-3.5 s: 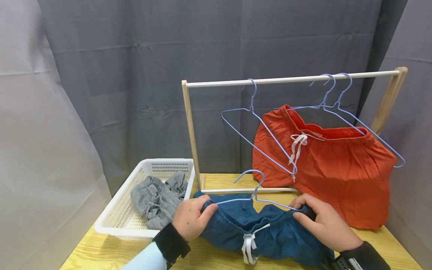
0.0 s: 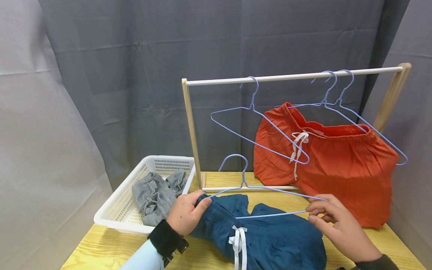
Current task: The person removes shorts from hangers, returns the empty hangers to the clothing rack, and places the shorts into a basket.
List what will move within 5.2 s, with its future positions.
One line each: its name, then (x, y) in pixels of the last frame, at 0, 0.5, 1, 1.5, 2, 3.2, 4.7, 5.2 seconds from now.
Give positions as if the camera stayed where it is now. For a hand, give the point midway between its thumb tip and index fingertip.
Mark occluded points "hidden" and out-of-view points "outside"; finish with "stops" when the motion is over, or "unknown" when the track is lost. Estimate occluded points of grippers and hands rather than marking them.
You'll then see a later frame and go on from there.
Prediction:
teal shorts with white drawstring: (257, 235) (257, 236) (256, 237) (256, 237) (255, 237) (249, 234) (244, 235) (244, 235)
light blue wire hanger: (246, 195) (247, 197) (247, 204) (247, 204) (258, 199) (264, 195) (288, 187) (300, 183)
left hand: (214, 200) (214, 202) (216, 203) (213, 203) (211, 199) (203, 194) stops
right hand: (311, 211) (312, 197) (308, 212) (312, 213) (321, 210) (327, 206) (350, 207) (373, 203)

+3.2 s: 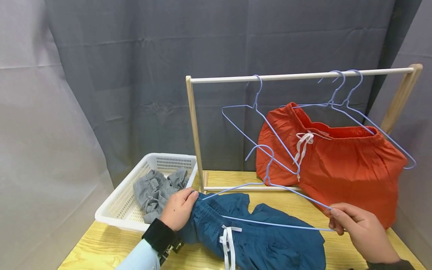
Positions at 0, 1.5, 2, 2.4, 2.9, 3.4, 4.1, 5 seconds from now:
light blue wire hanger: (267, 196) (292, 189) (304, 185) (308, 168) (317, 140) (310, 119) (297, 116) (291, 125)
right hand: (332, 209) (355, 210) (379, 207) (372, 198) (371, 183) (363, 152) (343, 144) (327, 160)

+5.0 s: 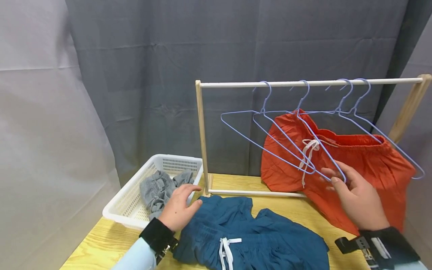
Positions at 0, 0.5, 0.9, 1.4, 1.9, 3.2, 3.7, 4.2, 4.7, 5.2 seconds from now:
teal shorts with white drawstring: (250, 239) (250, 239) (250, 239) (250, 239) (250, 239) (250, 239) (240, 237) stops
left hand: (208, 193) (185, 191) (167, 192) (149, 190) (147, 191) (146, 193) stops
right hand: (333, 167) (330, 175) (326, 186) (319, 189) (309, 196) (238, 227) (227, 235) (227, 231) (228, 230) (231, 230)

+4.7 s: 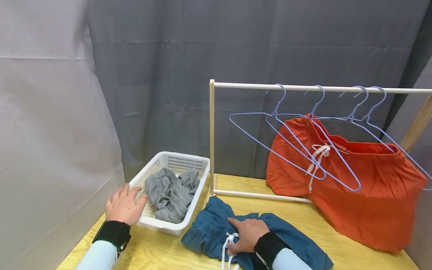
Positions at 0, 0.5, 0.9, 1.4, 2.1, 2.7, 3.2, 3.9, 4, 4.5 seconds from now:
teal shorts with white drawstring: (248, 236) (249, 238) (248, 240) (248, 241) (244, 241) (233, 216) (216, 188) (191, 156) (187, 151) (170, 143)
right hand: (233, 232) (236, 231) (238, 235) (237, 233) (240, 222) (241, 189) (230, 162) (205, 130) (203, 124) (189, 118)

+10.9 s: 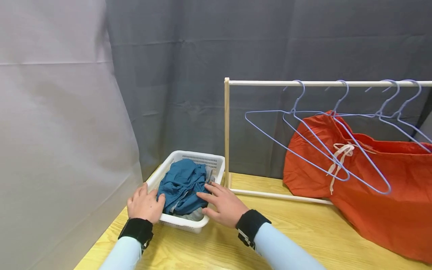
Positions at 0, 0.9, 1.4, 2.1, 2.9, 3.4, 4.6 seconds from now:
right hand: (207, 200) (263, 209) (291, 216) (299, 219) (303, 221) (305, 224) (303, 225)

